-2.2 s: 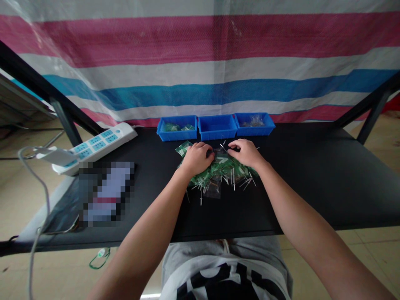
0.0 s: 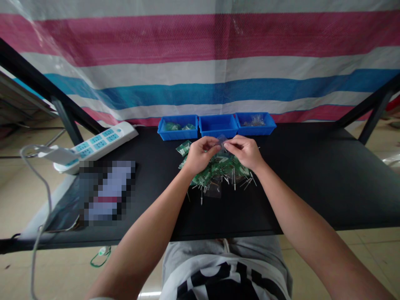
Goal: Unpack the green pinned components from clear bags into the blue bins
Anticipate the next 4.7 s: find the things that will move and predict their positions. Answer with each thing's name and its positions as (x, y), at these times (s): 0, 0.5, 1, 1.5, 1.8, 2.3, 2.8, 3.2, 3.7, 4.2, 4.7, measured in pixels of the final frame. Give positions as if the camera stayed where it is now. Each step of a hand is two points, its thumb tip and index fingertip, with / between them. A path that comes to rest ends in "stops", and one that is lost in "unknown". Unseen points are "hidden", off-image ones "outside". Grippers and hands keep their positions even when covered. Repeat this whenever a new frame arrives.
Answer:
small clear bag of dark components: (222, 142) (226, 144) (256, 121) (257, 121) (257, 121) (257, 121) (257, 121) (257, 121) hidden hidden hidden
small clear bag of green components: hidden hidden hidden hidden hidden (224, 158) (222, 156) (223, 151) (226, 149) (220, 140) (180, 114)
left hand: (220, 148)/(218, 143) (219, 147)/(214, 136) (214, 146)/(214, 140) (206, 148)/(211, 145) (206, 149)/(213, 147) (210, 149)/(213, 147) (219, 155)/(219, 150) (219, 151)/(218, 142) (220, 155)/(222, 145) (216, 145)/(212, 133) (194, 136)/(186, 119)
right hand: (224, 146)/(222, 145) (232, 147)/(228, 146) (248, 135)/(254, 116) (232, 150)/(233, 147) (221, 168)/(221, 155) (222, 167)/(226, 156) (222, 168)/(221, 152) (223, 154)/(224, 153) (226, 146)/(225, 148) (226, 144)/(224, 140) (226, 150)/(224, 148)

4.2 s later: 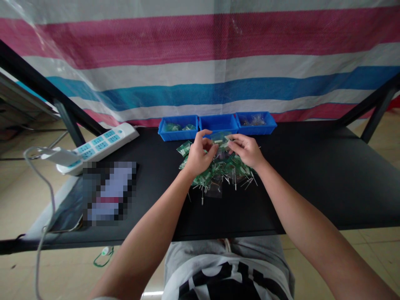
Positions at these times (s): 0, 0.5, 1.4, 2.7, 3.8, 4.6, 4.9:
small clear bag of green components: (221, 140) (180, 115) (172, 126) stops
small clear bag of green components: hidden hidden hidden hidden (203, 150) (226, 144) (224, 145)
left hand: (216, 145)/(212, 133) (195, 137)/(186, 119) (190, 140)/(176, 127) (206, 154)/(204, 148) (198, 142)/(199, 146) (215, 150)/(217, 135) (218, 148)/(220, 141)
right hand: (226, 144)/(225, 140) (227, 150)/(224, 148) (229, 149)/(227, 148) (228, 153)/(228, 153) (229, 150)/(228, 153) (233, 145)/(224, 140) (227, 146)/(223, 141)

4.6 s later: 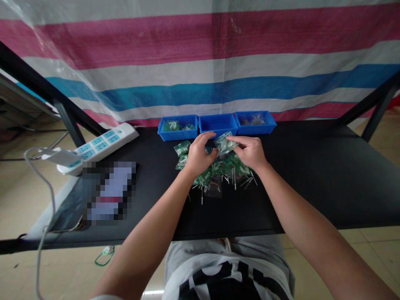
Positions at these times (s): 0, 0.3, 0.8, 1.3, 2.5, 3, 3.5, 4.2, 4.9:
small clear bag of green components: (225, 143) (223, 144) (218, 143) (195, 125) (169, 126) (173, 126) stops
left hand: (214, 149)/(216, 135) (217, 148)/(219, 140) (214, 145)/(213, 136) (198, 138)/(196, 125) (188, 140)/(171, 124) (189, 141)/(172, 124) (197, 142)/(193, 134) (189, 144)/(186, 148) (205, 207)/(196, 161)
right hand: (232, 144)/(224, 140) (226, 145)/(222, 140) (223, 148)/(225, 151) (224, 147)/(225, 150) (223, 150)/(224, 153) (223, 150)/(225, 153) (229, 147)/(230, 146) (245, 151)/(251, 142) (229, 203)/(234, 154)

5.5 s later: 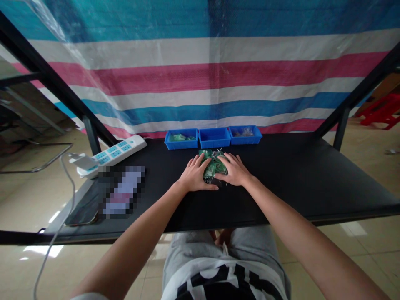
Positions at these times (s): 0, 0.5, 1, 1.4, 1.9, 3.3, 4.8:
small clear bag of green components: hidden hidden hidden hidden (224, 153) (209, 144) (184, 137)
left hand: (217, 190)/(210, 158) (219, 177)/(215, 149) (208, 148)/(203, 155) (203, 149)/(194, 158) (205, 149)/(198, 158) (210, 150)/(205, 142) (193, 145)/(186, 137)
right hand: (214, 177)/(218, 157) (217, 160)/(219, 145) (227, 144)/(224, 145) (225, 157)/(226, 151) (229, 150)/(229, 153) (220, 148)/(220, 141) (222, 151)/(221, 149)

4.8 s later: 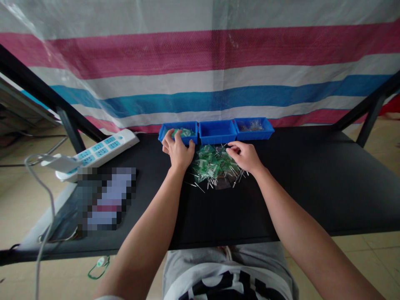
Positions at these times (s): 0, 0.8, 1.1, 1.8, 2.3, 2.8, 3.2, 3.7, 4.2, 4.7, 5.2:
small clear bag of green components: hidden hidden (227, 157) (229, 153) (225, 149) (219, 149) (219, 152) (224, 143) (212, 138) (180, 125) (177, 133)
left hand: (191, 142)/(183, 132) (209, 153)/(210, 152) (211, 154)/(211, 153) (210, 153)/(210, 153) (220, 153)/(217, 155) (211, 150)/(216, 149) (212, 151)/(217, 151) (219, 153)/(215, 139) (214, 150)/(215, 144) (194, 143)/(186, 128) (193, 145)/(181, 132)
right hand: (227, 150)/(225, 146) (225, 159)/(224, 156) (223, 162)/(223, 156) (233, 144)/(233, 151) (229, 141)/(229, 144) (224, 153)/(225, 153) (221, 155)/(223, 152) (221, 150)/(222, 148) (226, 145)/(226, 147) (227, 148)/(226, 150) (227, 149)/(226, 151)

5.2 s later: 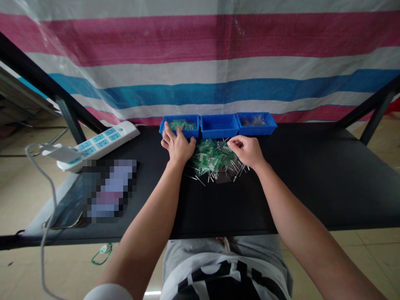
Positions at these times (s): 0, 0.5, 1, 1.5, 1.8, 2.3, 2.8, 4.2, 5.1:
small clear bag of green components: hidden hidden hidden (220, 147) (220, 148) (220, 147) (218, 140) (215, 146) (179, 124)
left hand: (194, 139)/(182, 125) (210, 145)/(210, 141) (214, 151)/(216, 146) (214, 151)/(212, 143) (214, 150)/(212, 146) (217, 144)/(220, 143) (219, 143)/(213, 133) (216, 145)/(218, 142) (196, 138)/(182, 122)
right hand: (228, 143)/(227, 145) (230, 150)/(230, 148) (227, 154)/(227, 151) (227, 152)/(226, 149) (226, 152)/(225, 151) (218, 151)/(218, 148) (222, 143)/(222, 147) (223, 147)/(220, 143) (226, 146)/(224, 147)

